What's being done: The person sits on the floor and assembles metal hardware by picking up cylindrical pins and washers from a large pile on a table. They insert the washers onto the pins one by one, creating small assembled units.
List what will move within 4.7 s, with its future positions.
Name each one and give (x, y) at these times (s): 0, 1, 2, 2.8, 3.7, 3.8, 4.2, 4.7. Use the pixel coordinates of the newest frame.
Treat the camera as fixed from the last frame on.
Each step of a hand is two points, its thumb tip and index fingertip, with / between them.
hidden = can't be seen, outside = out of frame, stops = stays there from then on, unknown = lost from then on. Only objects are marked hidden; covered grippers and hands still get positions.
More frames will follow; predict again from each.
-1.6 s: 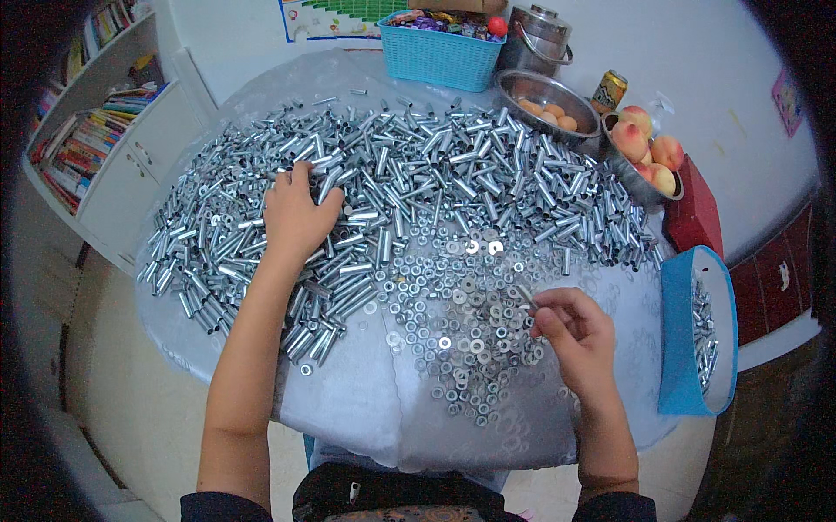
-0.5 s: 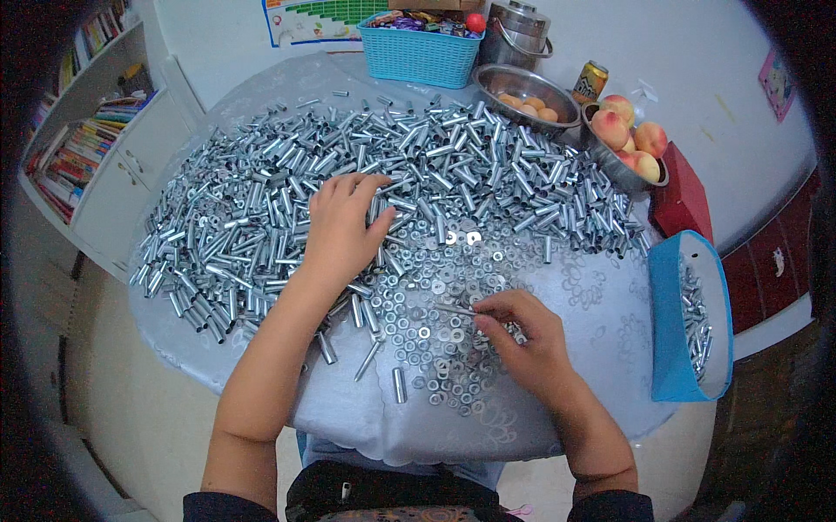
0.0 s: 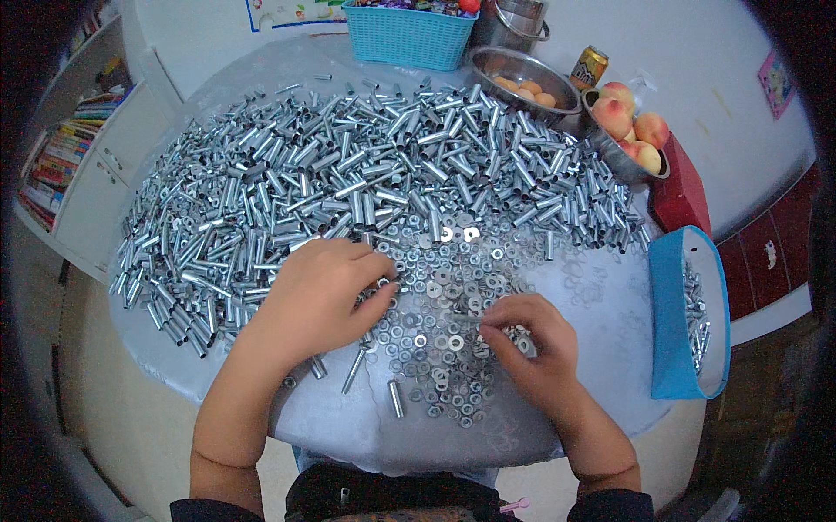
threaded steel bolt: (465, 320) (480, 341) (448, 334) (449, 324) (456, 321) stops
cylindrical steel sleeve: hidden (435, 318) (449, 330) (447, 319) (452, 318) stops
left hand: (387, 293)/(382, 280) (434, 338)/(437, 313) (447, 333)/(460, 307) (427, 298)/(431, 299) (428, 302)/(433, 308) (428, 302)/(433, 308) (429, 309)/(435, 317) (427, 311)/(436, 317)
right hand: (487, 336)/(488, 315) (493, 372)/(506, 354) (475, 354)/(473, 310) (480, 359)/(463, 337) (488, 337)/(491, 325) (488, 332)/(494, 319) (489, 343)/(489, 324) (490, 343)/(493, 324)

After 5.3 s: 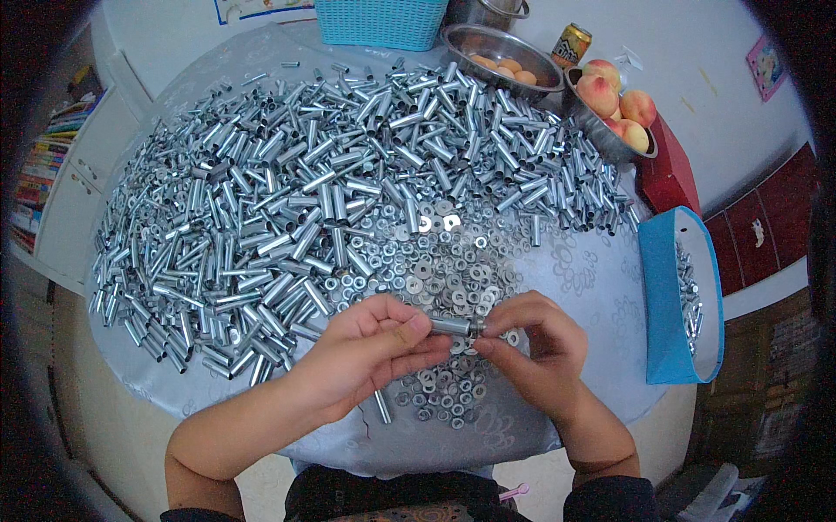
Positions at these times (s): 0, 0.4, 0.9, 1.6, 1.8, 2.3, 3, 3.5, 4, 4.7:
threaded steel bolt: (451, 326) (459, 331) (432, 328) (423, 321) (430, 327) (437, 334) (436, 337) (440, 344) (437, 339) hidden
cylindrical steel sleeve: (448, 326) (455, 331) (423, 328) (417, 321) (424, 327) (433, 334) (433, 337) (437, 344) (433, 337) hidden
flat steel washer: (474, 328) (475, 329) (442, 328) (437, 318) (445, 326) (454, 333) (454, 335) (459, 344) (452, 340) hidden
small lock washer: hidden hidden hidden hidden (483, 318) (472, 333) (468, 335) (465, 344) (457, 341) hidden
left hand: (414, 318)/(422, 322) (424, 320)/(430, 332) (406, 297)/(397, 355) (400, 293)/(388, 347) (411, 299)/(393, 354) (420, 305)/(409, 358) stops
right hand: (476, 350)/(489, 329) (478, 346)/(489, 325) (484, 346)/(482, 316) (471, 337)/(466, 324) (485, 334)/(486, 314) (480, 350)/(479, 331) (479, 352)/(475, 330) (477, 360)/(472, 339) (467, 363)/(466, 329) (459, 355)/(464, 339)

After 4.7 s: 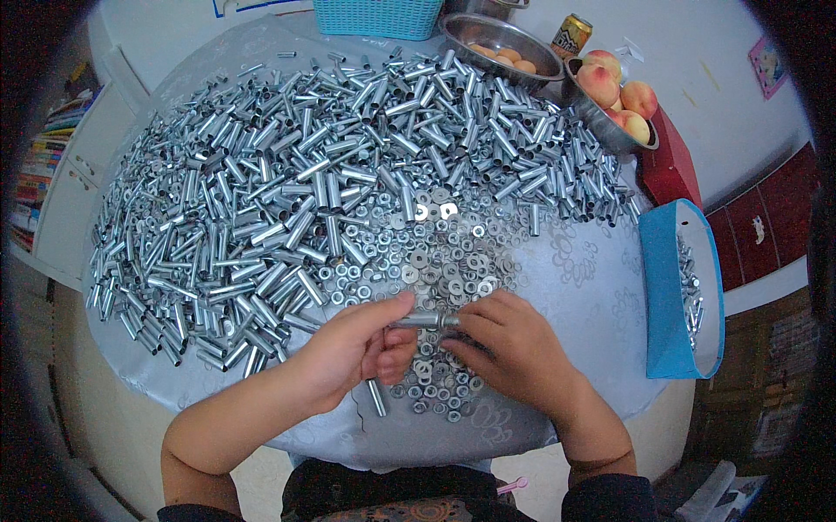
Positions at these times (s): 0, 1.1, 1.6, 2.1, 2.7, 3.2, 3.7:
threaded steel bolt: hidden (427, 321) (431, 319) (433, 320) (431, 318) (434, 320) (442, 329)
cylindrical steel sleeve: hidden (421, 321) (426, 319) (429, 320) (427, 318) (431, 320) (438, 328)
steel hex nut: hidden hidden (477, 316) (469, 320) (461, 319) (461, 321) (468, 336)
right hand: (456, 347)/(460, 330) (449, 343)/(448, 321) (477, 328)/(486, 305) (475, 323)/(468, 306) (468, 340)/(461, 308) (461, 350)/(460, 297) (462, 345)/(462, 297)

